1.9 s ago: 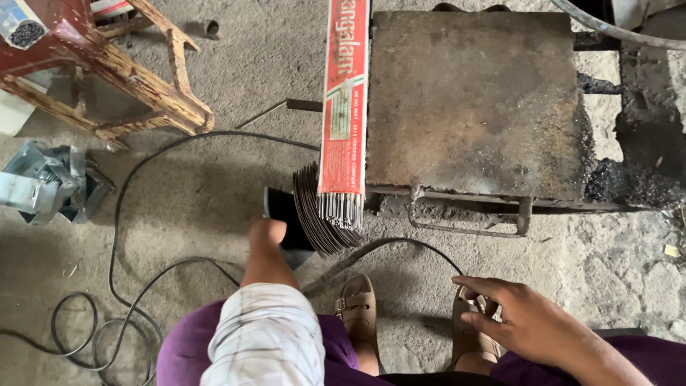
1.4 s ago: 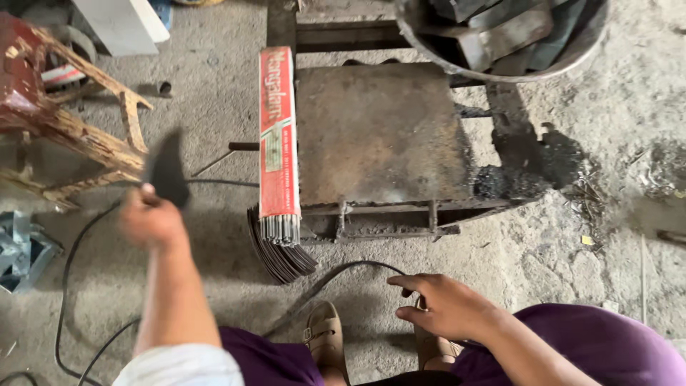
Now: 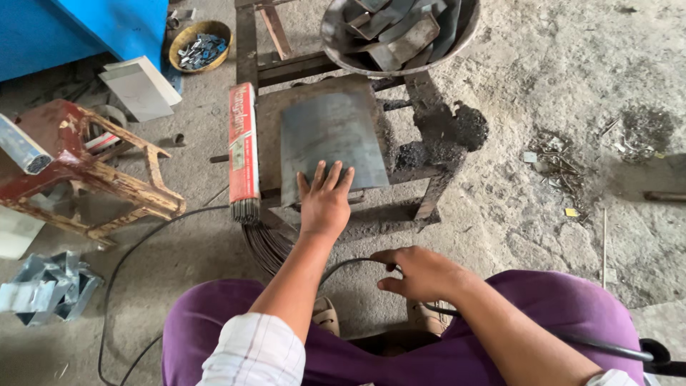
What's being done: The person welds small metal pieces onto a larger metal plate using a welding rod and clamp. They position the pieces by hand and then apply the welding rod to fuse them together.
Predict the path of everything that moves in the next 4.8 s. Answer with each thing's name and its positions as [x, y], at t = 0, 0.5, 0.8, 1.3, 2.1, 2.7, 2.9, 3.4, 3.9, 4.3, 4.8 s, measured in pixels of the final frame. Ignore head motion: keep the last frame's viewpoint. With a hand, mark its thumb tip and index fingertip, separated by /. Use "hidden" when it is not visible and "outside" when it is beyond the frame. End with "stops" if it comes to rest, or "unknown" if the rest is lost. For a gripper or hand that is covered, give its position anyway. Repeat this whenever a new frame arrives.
small bent metal strip: hidden hidden hidden [356, 31] [336, 199] [338, 192] [335, 192] stops
black electrode holder with welding rod: [661, 359] [661, 359] [661, 359] [661, 359] [661, 359] [661, 359] [661, 359] [666, 357] [684, 305] [549, 255] [521, 246]
left hand: [337, 190]/[350, 171] [355, 185]/[356, 165] [358, 87]/[355, 82] [351, 59]/[352, 56] [327, 210]/[335, 210] [333, 208]/[335, 202] [331, 209]/[332, 203] [325, 204]/[330, 201] stops
right hand: [379, 285]/[370, 254] [381, 287]/[368, 252] [386, 291]/[374, 264] [382, 267]/[361, 262] [369, 287]/[362, 255] [670, 301]/[666, 275] outside/[679, 346] [677, 349]/[608, 358] outside/[633, 291] [569, 252]/[541, 239] [555, 245]/[511, 237]

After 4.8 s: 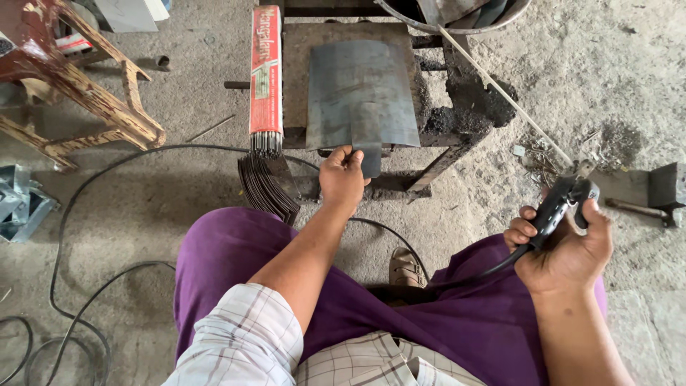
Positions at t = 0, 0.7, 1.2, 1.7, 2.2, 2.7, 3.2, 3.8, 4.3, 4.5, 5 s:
black electrode holder with welding rod: [562, 202] [573, 195] [519, 203] [506, 201] [509, 201] [537, 196] [547, 192] [546, 190] [548, 190] stops
left hand: [360, 152]/[360, 148] [360, 152]/[358, 148] [359, 153]/[361, 150] [360, 153]/[362, 150] [359, 154]/[356, 148] [359, 154]/[358, 151] [340, 158]/[345, 148] [362, 153]/[362, 151] stops
right hand: [595, 201]/[547, 197] [566, 208]/[558, 190] [463, 245]/[549, 190] [456, 242]/[532, 189] [458, 243]/[532, 191] [483, 238]/[545, 191] [496, 232]/[551, 183] [497, 231]/[547, 181] [497, 231]/[548, 183] [498, 229]/[550, 182] [502, 232]/[550, 178]

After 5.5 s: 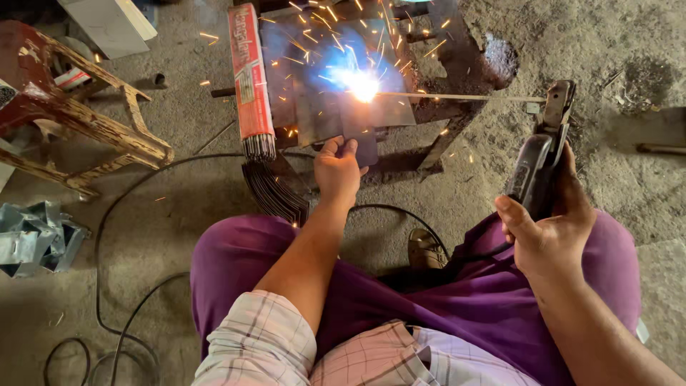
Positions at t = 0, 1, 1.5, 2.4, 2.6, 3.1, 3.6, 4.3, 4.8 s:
small bent metal strip: [359, 128] [362, 121] [364, 120] [368, 115] [369, 115] [374, 109] [373, 106] [378, 108] [378, 108]
black electrode holder with welding rod: [543, 152] [579, 159] [578, 158] [629, 139] [626, 133] [261, 296] [248, 271] [253, 262] [255, 263]
left hand: [352, 141]/[354, 139] [368, 141]/[360, 138] [383, 153]/[361, 154] [381, 154]/[364, 163] [382, 156]/[365, 169] [383, 151]/[368, 165] [376, 148]/[376, 150] stops
right hand: [497, 200]/[544, 139] [601, 158]/[570, 164] [592, 158]/[567, 165] [653, 159]/[607, 143] [600, 209]/[627, 112] [314, 338]/[265, 319] [294, 313]/[249, 291] [295, 304]/[255, 279] [294, 304]/[256, 280]

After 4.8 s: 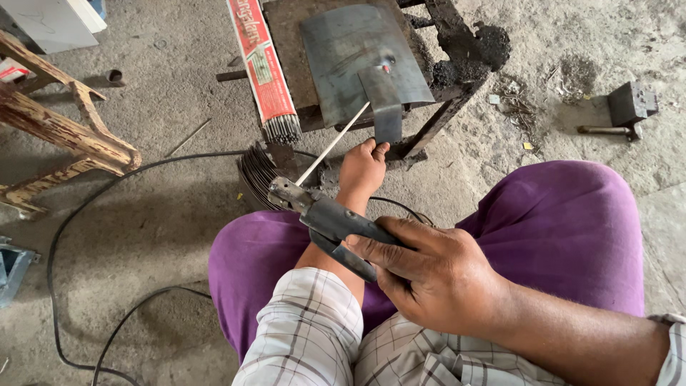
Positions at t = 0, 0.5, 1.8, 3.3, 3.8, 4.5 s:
black electrode holder with welding rod: [338, 225] [332, 225] [408, 165] [341, 223] [340, 222] [339, 214]
right hand: [379, 265]/[350, 237] [372, 268]/[343, 238] [433, 196]/[450, 141] [383, 259]/[356, 241] [381, 263]/[352, 242] [380, 258]/[359, 235]

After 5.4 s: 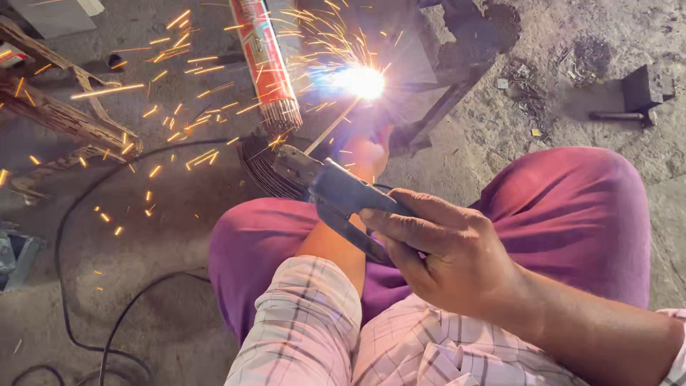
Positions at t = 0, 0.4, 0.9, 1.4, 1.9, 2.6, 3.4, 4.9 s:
black electrode holder with welding rod: [345, 195] [350, 189] [366, 172] [621, 81] [590, 94] [567, 100] [567, 98] [553, 103]
left hand: [388, 125]/[371, 138] [385, 128]/[372, 138] [378, 126]/[365, 137] [391, 162]/[378, 164] [378, 174]/[375, 125] [371, 174]/[364, 124] stops
right hand: [381, 238]/[367, 213] [387, 231]/[375, 211] [402, 221]/[394, 191] [627, 107]/[603, 90] [570, 118]/[589, 71] [551, 127]/[567, 85] [551, 129]/[565, 82] [537, 133]/[556, 83]

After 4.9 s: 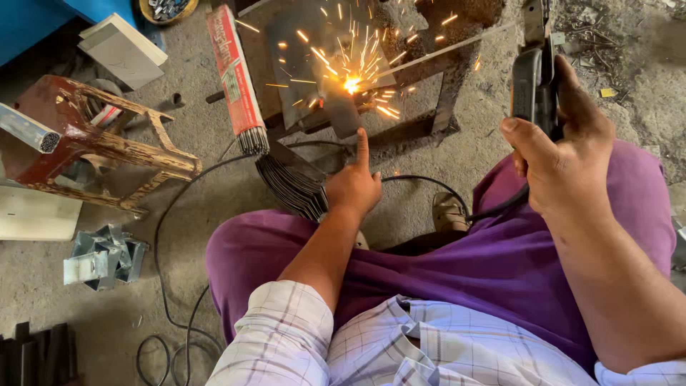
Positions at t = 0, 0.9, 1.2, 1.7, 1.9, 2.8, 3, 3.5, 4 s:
small bent metal strip: [340, 104] [342, 104] [342, 103] [332, 90] stops
black electrode holder with welding rod: [535, 79] [536, 79] [534, 78] [544, 65] [431, 77] [221, 178] [229, 173] [225, 167] [226, 164]
left hand: [379, 175]/[357, 125] [379, 174]/[356, 126] [380, 174]/[357, 125] [390, 178]/[361, 125] [393, 175]/[362, 121] [340, 145]/[361, 143] [345, 150]/[362, 144] [364, 140]/[375, 123] [336, 166]/[337, 129]
right hand: [511, 126]/[542, 48] [516, 128]/[543, 51] [515, 125]/[542, 49] [532, 117]/[558, 30] [434, 169]/[464, 69] [258, 210]/[223, 178] [267, 204]/[233, 171] [272, 202]/[231, 166] [271, 198]/[234, 163]

